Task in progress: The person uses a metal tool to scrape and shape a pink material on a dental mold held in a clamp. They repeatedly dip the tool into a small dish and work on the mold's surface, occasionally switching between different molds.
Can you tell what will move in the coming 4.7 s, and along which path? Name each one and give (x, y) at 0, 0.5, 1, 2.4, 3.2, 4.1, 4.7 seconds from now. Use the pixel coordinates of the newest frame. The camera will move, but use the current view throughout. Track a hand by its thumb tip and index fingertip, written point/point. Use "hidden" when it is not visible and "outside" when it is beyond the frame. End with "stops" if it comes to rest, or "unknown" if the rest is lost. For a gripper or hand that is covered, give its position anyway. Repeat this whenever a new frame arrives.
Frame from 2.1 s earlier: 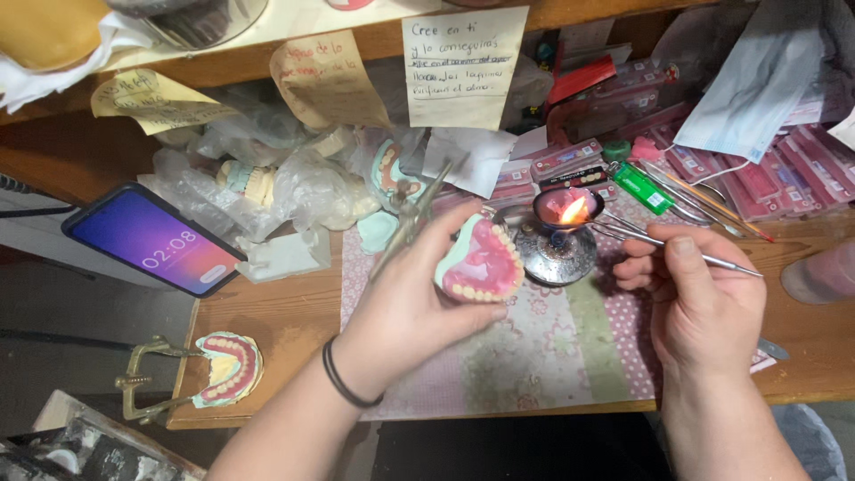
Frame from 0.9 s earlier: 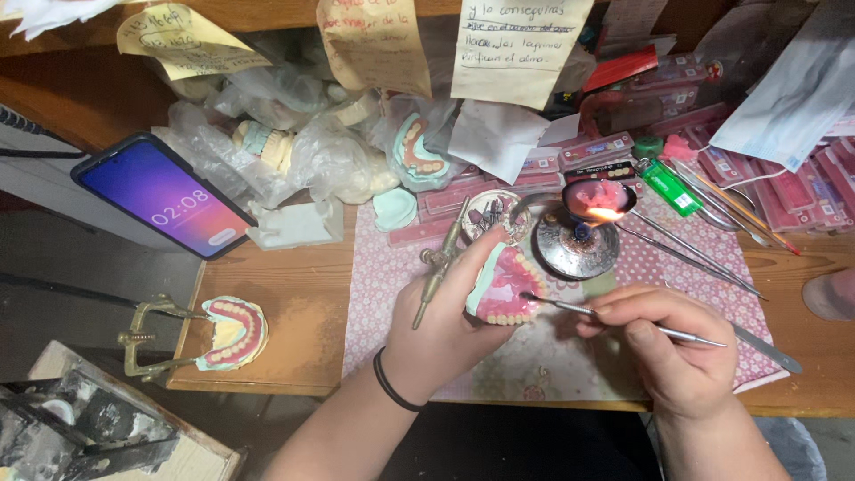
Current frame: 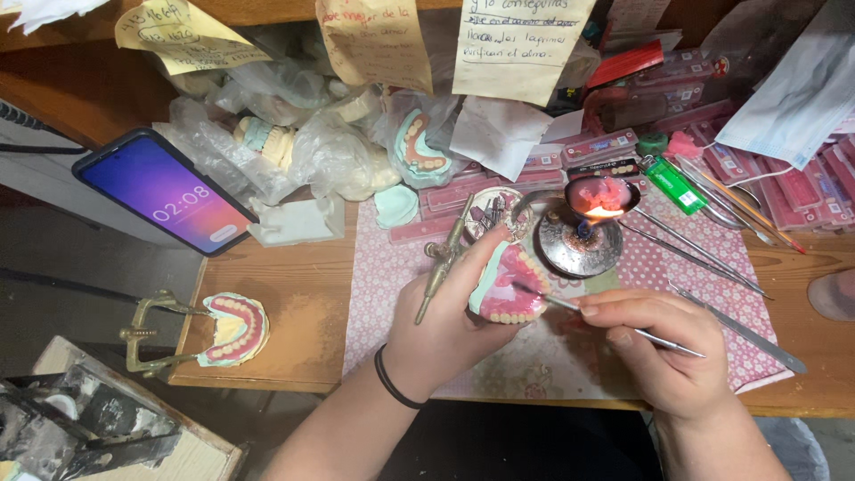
pink wax upper denture mold on brass clamp: (505, 285) (503, 282) (500, 280) (483, 266) (492, 273) (492, 272) (501, 275)
slim metal wax spatula: (612, 321) (632, 316) (687, 277) (694, 283) (691, 282) (690, 285) (726, 249)
left hand: (524, 314)/(504, 232) (508, 319)/(502, 229) (512, 319)/(500, 227) (507, 304)/(451, 216) (510, 304)/(456, 221) (515, 306)/(458, 221) (519, 308)/(470, 223)
right hand: (617, 331)/(592, 317) (642, 324)/(618, 315) (726, 280)/(691, 275) (718, 260)/(678, 275) (718, 266)/(680, 273) (714, 266)/(671, 275) (733, 234)/(701, 233)

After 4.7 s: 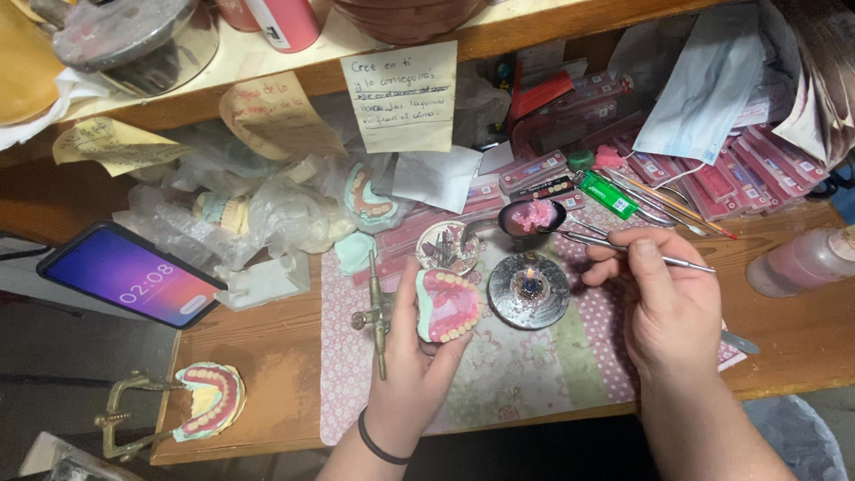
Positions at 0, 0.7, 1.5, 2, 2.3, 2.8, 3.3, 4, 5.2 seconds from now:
slim metal wax spatula: (637, 251) (621, 285) (558, 340) (560, 339) (559, 323) (564, 335) (567, 325) (566, 322) (584, 311)
left hand: (466, 335)/(409, 262) (458, 334)/(418, 266) (460, 334)/(410, 266) (460, 336)/(410, 266) (462, 338)/(416, 265) (463, 339)/(413, 265) (461, 342)/(415, 266) (462, 343)/(415, 266) (463, 352)/(427, 271)
right hand: (638, 238)/(616, 239) (628, 272)/(603, 278) (568, 347)/(545, 340) (567, 344)/(545, 338) (570, 331)/(550, 319) (573, 339)/(552, 332) (582, 333)/(558, 324) (580, 322)/(557, 318) (600, 311)/(576, 305)

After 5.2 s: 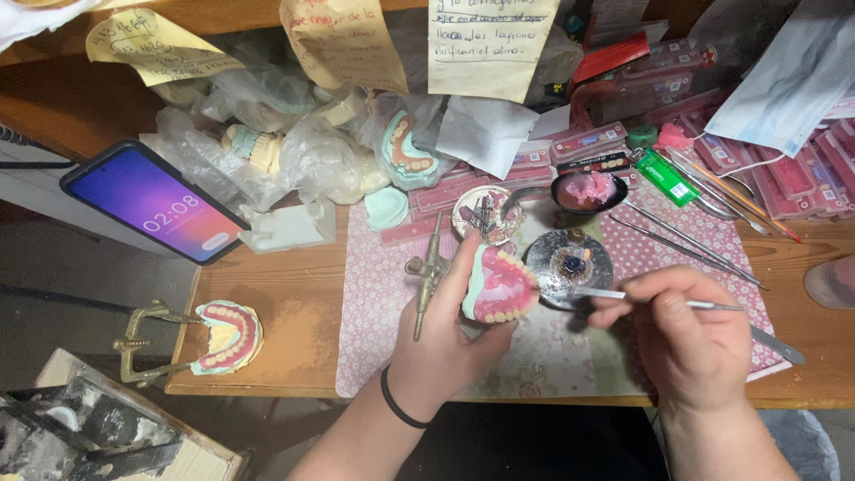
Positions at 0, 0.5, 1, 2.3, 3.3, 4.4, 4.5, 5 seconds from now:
pink wax upper denture mold on brass clamp: (497, 285) (498, 283) (492, 280) (485, 278) (504, 291) (581, 329) (580, 331) (547, 355)
slim metal wax spatula: (641, 298) (683, 240) (629, 319) (565, 365) (623, 320) (653, 306) (650, 309) (604, 305)
left hand: (500, 324)/(471, 235) (513, 316)/(465, 234) (504, 306)/(459, 234) (498, 309)/(452, 231) (521, 327)/(471, 241) (520, 399)/(535, 378) (510, 393)/(497, 385) (556, 428)/(591, 330)
right hand: (662, 301)/(631, 290) (691, 230)/(668, 229) (644, 331)/(616, 313) (577, 401)/(553, 369) (581, 366)/(599, 335) (579, 378)/(650, 336) (582, 383)/(651, 336) (562, 387)/(610, 344)

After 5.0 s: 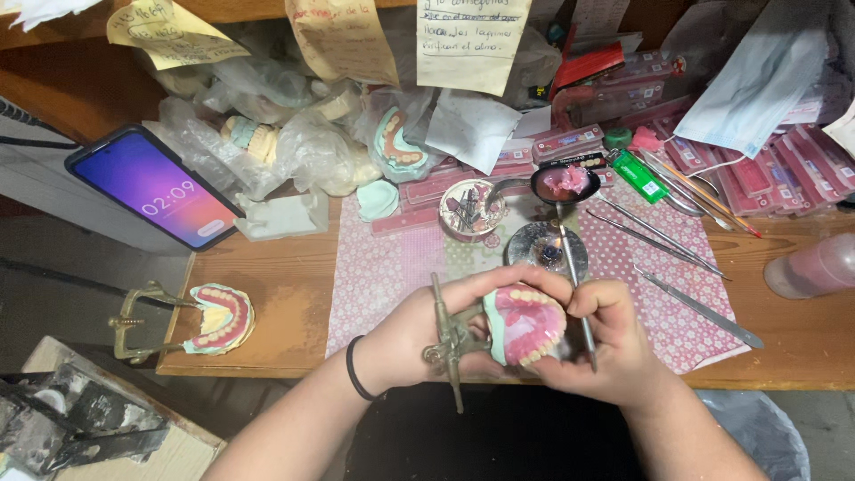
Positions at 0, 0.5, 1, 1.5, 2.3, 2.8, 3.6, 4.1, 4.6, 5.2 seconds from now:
pink wax upper denture mold on brass clamp: (521, 325) (478, 255) (479, 266) stops
slim metal wax spatula: (576, 285) (652, 277) (630, 266) (638, 266) (665, 239) (604, 292) (607, 300) (609, 281) (606, 281) (614, 290)
left hand: (523, 375)/(559, 298) (493, 308)/(461, 216) (491, 309)/(469, 235) (496, 310)/(472, 234) (496, 315)/(470, 239) stops
right hand: (537, 360)/(580, 319) (643, 263)/(614, 249) (643, 260)/(634, 258) (655, 259)/(640, 259) (678, 232)/(657, 228) (622, 304)/(604, 292) (622, 315)/(604, 304) (630, 287)/(613, 280) (625, 289)/(610, 280) (625, 296)/(608, 289)

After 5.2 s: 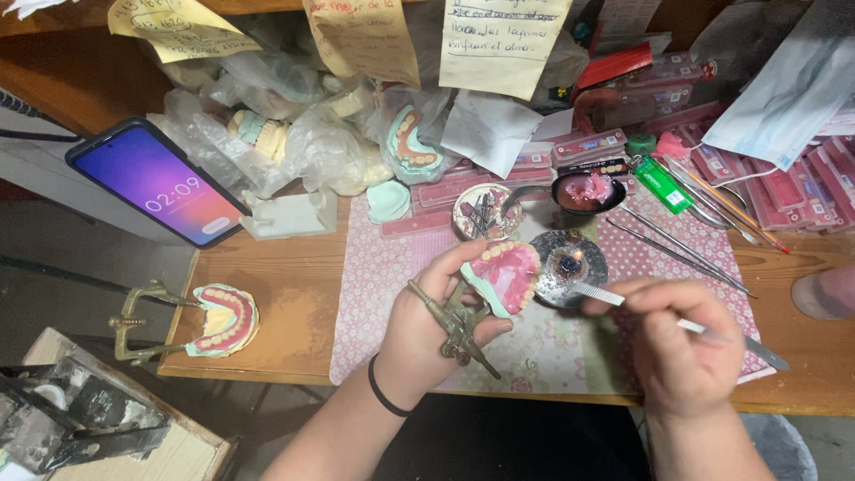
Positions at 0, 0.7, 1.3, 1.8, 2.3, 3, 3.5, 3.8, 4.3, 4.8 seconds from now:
slim metal wax spatula: (641, 309) (688, 261) (610, 305) (646, 285) (676, 241) (602, 301) (612, 294) (619, 290) (618, 288) (686, 245)
right hand: (654, 316)/(635, 306) (701, 254)/(680, 249) (630, 318)/(614, 302) (658, 298)/(646, 285) (686, 234)/(669, 232) (624, 317)/(607, 301) (631, 308)/(617, 293) (644, 300)/(627, 290) (642, 297)/(625, 287) (708, 239)/(689, 238)

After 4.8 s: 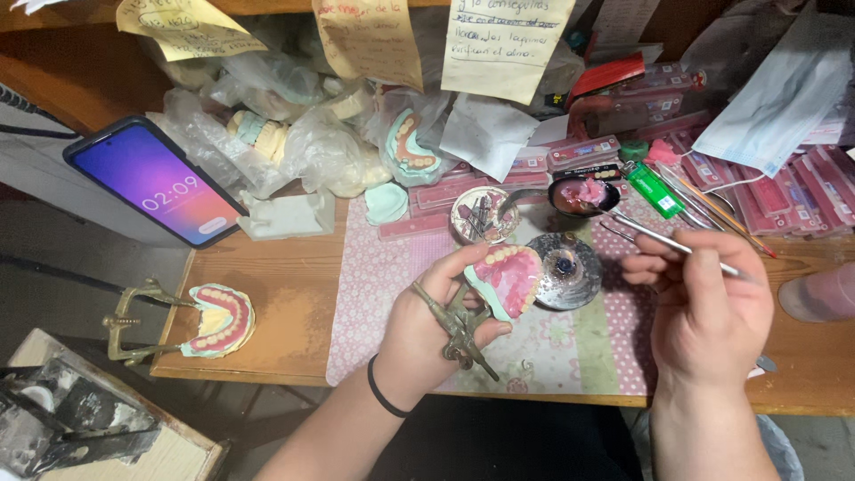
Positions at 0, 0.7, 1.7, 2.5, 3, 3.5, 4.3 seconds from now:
slim metal wax spatula: (679, 247) (668, 275) (652, 280) (658, 293) stops
right hand: (700, 242)/(682, 241) (690, 269)/(665, 268) (665, 272)/(651, 274) (661, 283)/(640, 280) stops

